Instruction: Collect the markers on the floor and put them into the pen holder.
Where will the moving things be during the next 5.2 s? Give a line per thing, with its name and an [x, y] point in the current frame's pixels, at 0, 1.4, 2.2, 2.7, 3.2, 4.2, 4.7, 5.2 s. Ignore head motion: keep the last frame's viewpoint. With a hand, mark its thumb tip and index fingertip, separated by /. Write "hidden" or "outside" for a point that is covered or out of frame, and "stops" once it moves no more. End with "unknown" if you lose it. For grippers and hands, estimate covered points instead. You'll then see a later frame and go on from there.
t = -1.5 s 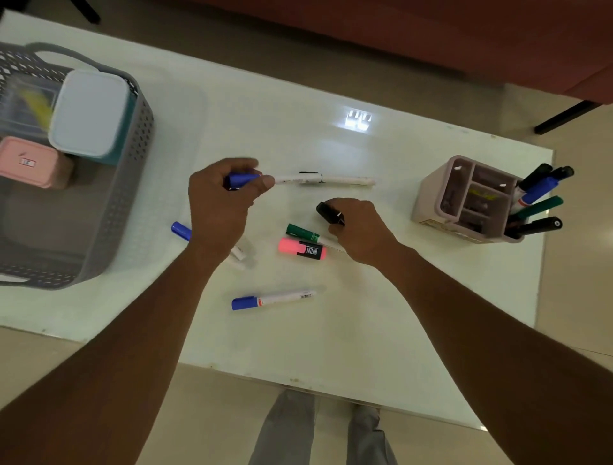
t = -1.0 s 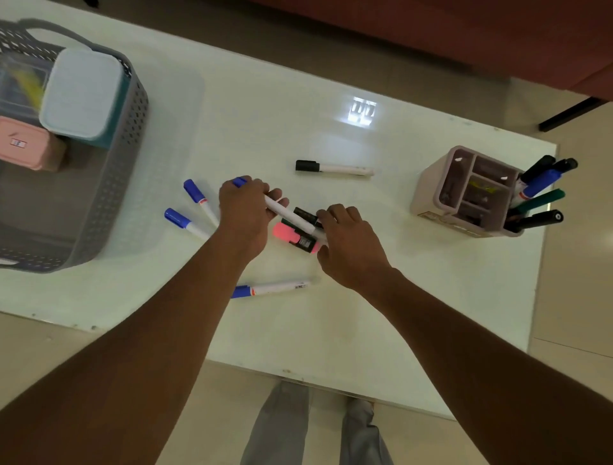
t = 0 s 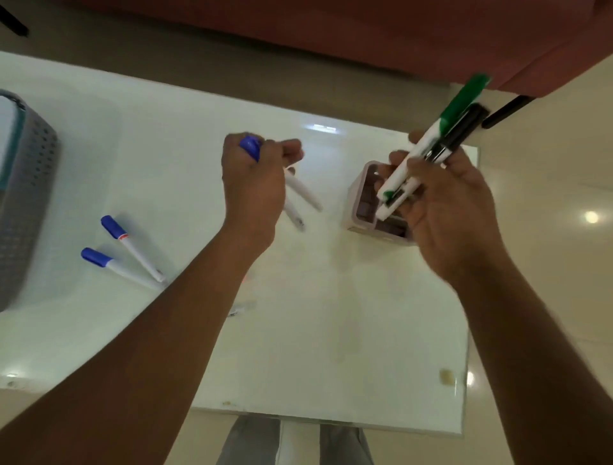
blue-capped white marker: [278, 187] [360, 191] [377, 189] stops
black-capped white marker: [299, 188] [369, 174] [373, 170] stops
black-capped white marker: [433, 161] [388, 172] [392, 168] stops
green-capped white marker: [433, 136] [370, 161] stops
blue-capped white marker: [132, 248] [132, 248] [132, 248] [128, 242] [182, 230] [382, 201] hidden hidden
blue-capped white marker: [121, 269] [121, 269] [121, 269] [114, 260] [170, 235] [350, 160] [392, 157] [426, 159]
left hand: [272, 144]/[271, 140] [390, 186]/[355, 155] [250, 275]/[228, 260] [133, 263]/[122, 277] [174, 262]/[181, 253] [368, 185]/[365, 173] [373, 185]/[383, 163] [369, 181]/[385, 193]
right hand: [410, 163]/[407, 140] [411, 187]/[400, 147] [261, 276]/[256, 260] [137, 260]/[148, 252] [187, 257]/[182, 248] [381, 210]/[381, 190] [392, 166]/[395, 145] [429, 153]/[440, 136]

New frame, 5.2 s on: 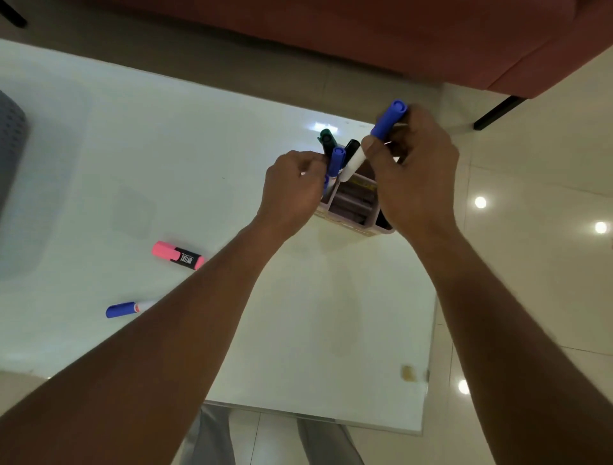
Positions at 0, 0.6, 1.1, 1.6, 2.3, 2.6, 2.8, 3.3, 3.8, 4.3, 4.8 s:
blue-capped white marker: [372, 142] [324, 161] [344, 130] [341, 156] [334, 164] stops
blue-capped white marker: [140, 307] [140, 307] [140, 307] [140, 307] [140, 307] [140, 307] [140, 307] [133, 308] [192, 266] [365, 177] [359, 202]
pink highlighter: [179, 256] [179, 256] [179, 256] [179, 256] [179, 256] [179, 256] [179, 256] [168, 256] [229, 258] [412, 133] [369, 177]
left hand: [316, 164]/[335, 177] [306, 162]/[332, 173] [308, 186]/[326, 191] [318, 184]/[319, 177] [310, 183]/[323, 160] [293, 193]/[309, 165] [268, 211]/[283, 196] [150, 292]/[160, 313] [206, 263]/[210, 273] [378, 177]/[368, 182] [369, 206]/[364, 209]
right hand: [369, 134]/[382, 117] [333, 161]/[337, 148] [358, 103]/[360, 92] [342, 153]/[342, 130] [342, 153]/[339, 156] [374, 166]/[355, 143] [303, 214]/[287, 209] [166, 264]/[171, 247] [225, 264]/[229, 248] [395, 143]/[417, 102] [372, 167]/[376, 148]

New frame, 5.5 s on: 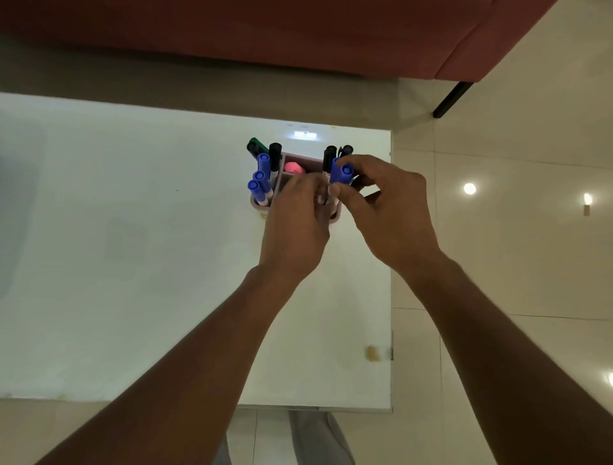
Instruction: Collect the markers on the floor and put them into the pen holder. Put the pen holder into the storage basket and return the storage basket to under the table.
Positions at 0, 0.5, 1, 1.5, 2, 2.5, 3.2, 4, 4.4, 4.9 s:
blue-capped white marker: [340, 182] [329, 205] [331, 221] stops
mauve pen holder: [295, 182] [295, 182] [295, 182] [290, 202] [116, 253] outside outside outside stops
left hand: [327, 197]/[329, 189] [313, 230]/[319, 206] [224, 213]/[232, 207] [250, 196]/[264, 198] [22, 252]/[37, 253] outside outside outside outside outside
right hand: [337, 182]/[339, 160] [332, 201]/[330, 193] [354, 210]/[346, 208] [331, 207]/[312, 210] [138, 272]/[102, 272] outside outside outside outside outside

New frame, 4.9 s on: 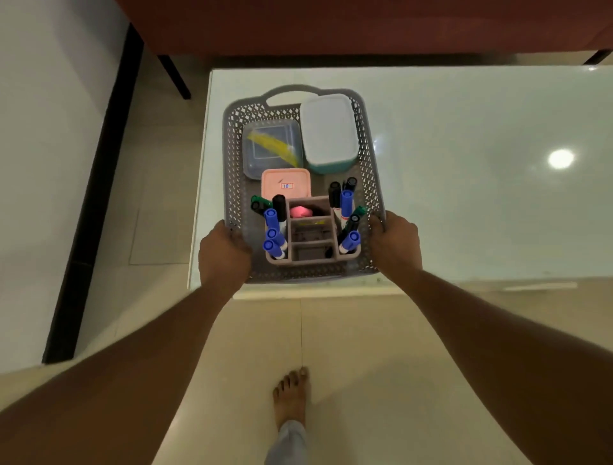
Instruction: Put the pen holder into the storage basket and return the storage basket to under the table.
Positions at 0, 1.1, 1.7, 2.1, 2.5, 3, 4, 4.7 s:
gray storage basket: [301, 187] [342, 376] [336, 263] [332, 260] [336, 269] [328, 234] stops
left hand: [232, 232]/[234, 238] [291, 428]/[296, 430] [295, 299]/[296, 300] [293, 294]/[293, 298] [322, 333]/[309, 299] [302, 286]/[292, 266] [304, 288]/[288, 266] [306, 293]/[290, 269]
right hand: [378, 215]/[375, 230] [405, 418]/[403, 435] [381, 298]/[379, 308] [373, 292]/[373, 297] [360, 324]/[365, 307] [359, 281]/[366, 267] [356, 282]/[369, 261] [353, 282]/[367, 260]

